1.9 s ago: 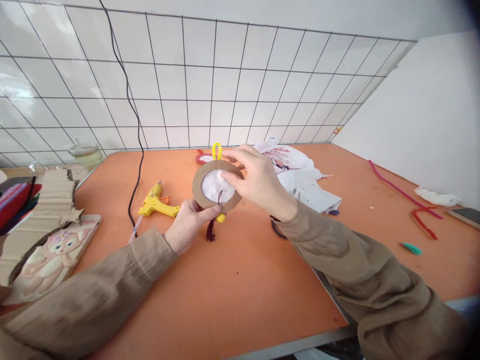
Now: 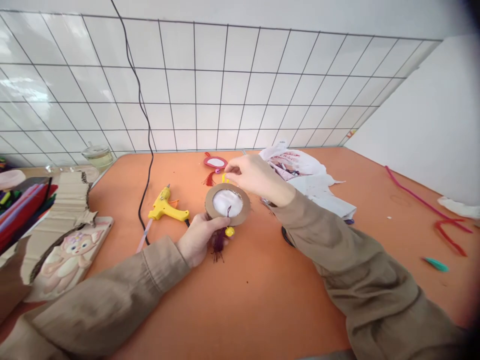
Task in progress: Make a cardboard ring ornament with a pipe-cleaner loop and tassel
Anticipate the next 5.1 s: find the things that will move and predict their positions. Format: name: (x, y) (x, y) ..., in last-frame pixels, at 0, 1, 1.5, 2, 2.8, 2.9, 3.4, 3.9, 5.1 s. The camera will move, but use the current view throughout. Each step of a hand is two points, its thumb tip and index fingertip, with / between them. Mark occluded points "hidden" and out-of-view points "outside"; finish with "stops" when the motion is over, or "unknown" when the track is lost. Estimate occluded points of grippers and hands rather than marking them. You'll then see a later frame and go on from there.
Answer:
cardboard ring with white centre and yellow loop: (227, 204) (219, 203) (220, 202) (222, 197) (221, 187) (221, 187) (218, 184) (221, 184) (230, 183)
maroon tassel with yellow bell: (220, 238) (216, 239) (217, 238) (218, 232) (215, 230) (215, 230) (215, 227) (215, 226) (218, 228)
left hand: (235, 222)/(229, 223) (230, 217)/(228, 218) (231, 214)/(229, 215) (224, 204)/(233, 217) (229, 214)/(228, 219) (229, 214)/(229, 217) (231, 208)/(223, 210) (230, 208)/(226, 207) (230, 208)/(230, 212)
right hand: (230, 175)/(228, 180) (235, 222)/(230, 223) (238, 217)/(233, 223) (240, 212)/(233, 217) (235, 204)/(231, 207) (234, 204)/(231, 208) (231, 199)/(227, 206) (233, 180)/(229, 165) (226, 190)/(227, 184)

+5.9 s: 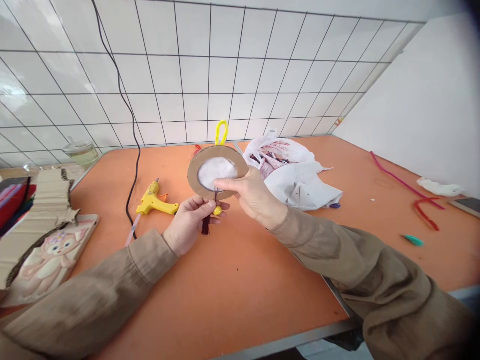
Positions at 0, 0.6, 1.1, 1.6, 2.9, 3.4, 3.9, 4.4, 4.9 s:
cardboard ring with white centre and yellow loop: (217, 173) (217, 172) (216, 174) (213, 177) (223, 165) (216, 183) stops
maroon tassel with yellow bell: (208, 220) (207, 220) (208, 221) (214, 216) (219, 213) (210, 230) (206, 228) stops
left hand: (221, 201)/(217, 206) (221, 201)/(217, 207) (224, 204)/(220, 207) (211, 176)/(209, 171) (215, 192)/(223, 183) (226, 205)/(220, 197) (224, 203)/(220, 207) (222, 208)/(217, 206) (225, 207)/(221, 205)
right hand: (214, 180)/(217, 176) (211, 181)/(218, 177) (212, 182)/(214, 175) (208, 187)/(209, 170) (218, 174)/(220, 164) (212, 190)/(212, 180) (212, 190)/(211, 182) stops

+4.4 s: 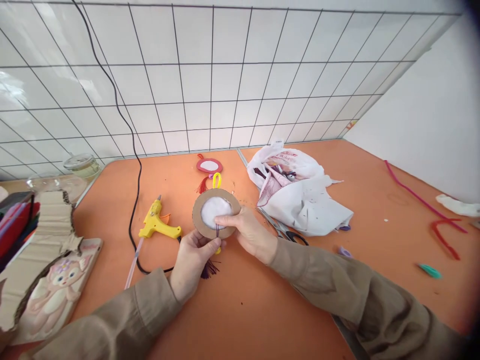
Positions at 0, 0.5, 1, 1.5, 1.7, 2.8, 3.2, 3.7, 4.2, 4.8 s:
cardboard ring with white centre and yellow loop: (216, 212) (219, 215) (212, 220) stops
left hand: (226, 239)/(221, 232) (229, 240)/(224, 233) (219, 238)/(217, 239) (220, 237)/(220, 237) (220, 236)/(220, 236) (218, 235)/(219, 239) (222, 237)/(220, 237) (220, 239)/(221, 239) (218, 247)/(223, 253) (218, 247)/(224, 251)
right hand: (213, 220)/(211, 207) (216, 219)/(214, 209) (220, 220)/(215, 217) (219, 242)/(206, 227) (221, 238)/(208, 228) (224, 234)/(221, 229) (225, 233)/(222, 229) (222, 236)/(220, 233) (218, 237)/(222, 237) (217, 231)/(223, 240)

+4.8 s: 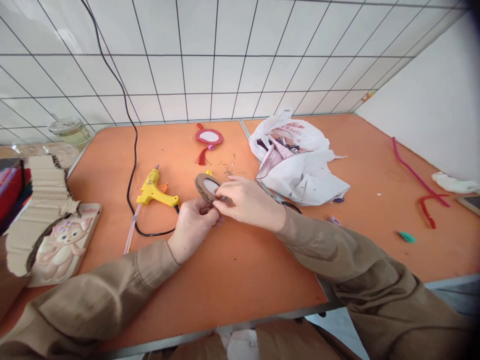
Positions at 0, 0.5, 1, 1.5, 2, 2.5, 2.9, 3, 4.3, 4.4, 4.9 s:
cardboard ring with white centre and yellow loop: (211, 188) (218, 185) (223, 182) (224, 184) (225, 194) stops
maroon tassel with yellow bell: hidden (201, 226) (203, 225) (205, 231) (200, 221) (204, 225) (210, 228) (210, 227) (223, 232) stops
left hand: (216, 213)/(222, 216) (215, 202)/(215, 207) (218, 201)/(215, 207) (224, 205)/(220, 211) (217, 197)/(211, 204) (223, 198)/(219, 207) (231, 207)/(224, 214) (231, 207)/(224, 215) (238, 223)/(229, 224) (237, 216)/(231, 224) (238, 212)/(229, 216)
right hand: (215, 199)/(221, 207) (228, 180)/(223, 178) (229, 177)/(226, 173) (233, 177)/(231, 179) (223, 189)/(218, 188) (221, 195)/(219, 196) (219, 190)/(226, 196) (220, 190)/(229, 196) (218, 198)/(215, 193) stops

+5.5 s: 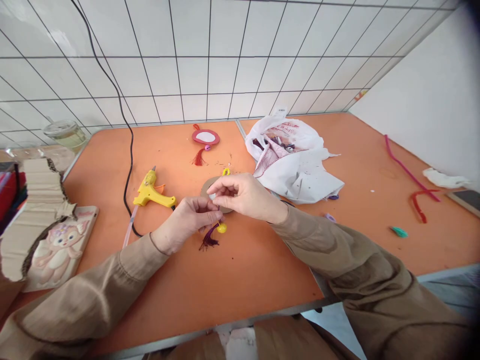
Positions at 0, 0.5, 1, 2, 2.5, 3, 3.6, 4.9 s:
cardboard ring with white centre and yellow loop: (218, 195) (218, 195) (218, 195) (215, 187) stops
maroon tassel with yellow bell: (211, 234) (218, 234) (217, 229) (200, 233) (203, 232) stops
left hand: (228, 214)/(221, 220) (230, 215)/(225, 223) (226, 209)/(222, 219) (214, 204)/(213, 213) (217, 203)/(216, 212) (212, 206)/(217, 208) stops
right hand: (214, 200)/(209, 198) (214, 195)/(210, 195) (211, 200)/(210, 200) (223, 201)/(223, 201) (219, 202)/(216, 198) (220, 202)/(220, 204) stops

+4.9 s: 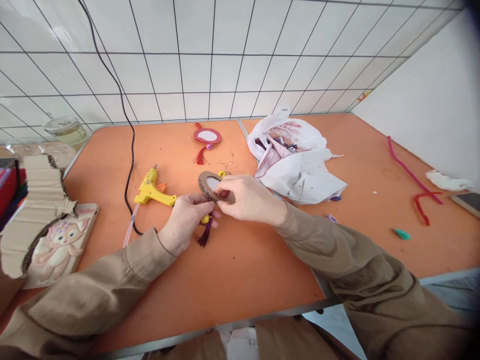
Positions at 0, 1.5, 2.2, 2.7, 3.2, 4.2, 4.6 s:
maroon tassel with yellow bell: (205, 230) (204, 217) (199, 214) (196, 211) hidden hidden (205, 227)
left hand: (215, 204)/(217, 209) (214, 190)/(213, 194) (202, 191)/(213, 181) (205, 189)/(211, 177) unknown
right hand: (222, 200)/(223, 203) (220, 196)/(211, 187) (223, 198)/(221, 191) (229, 199)/(222, 196) (224, 195)/(220, 192) (229, 194)/(222, 194) (225, 189)/(220, 187)

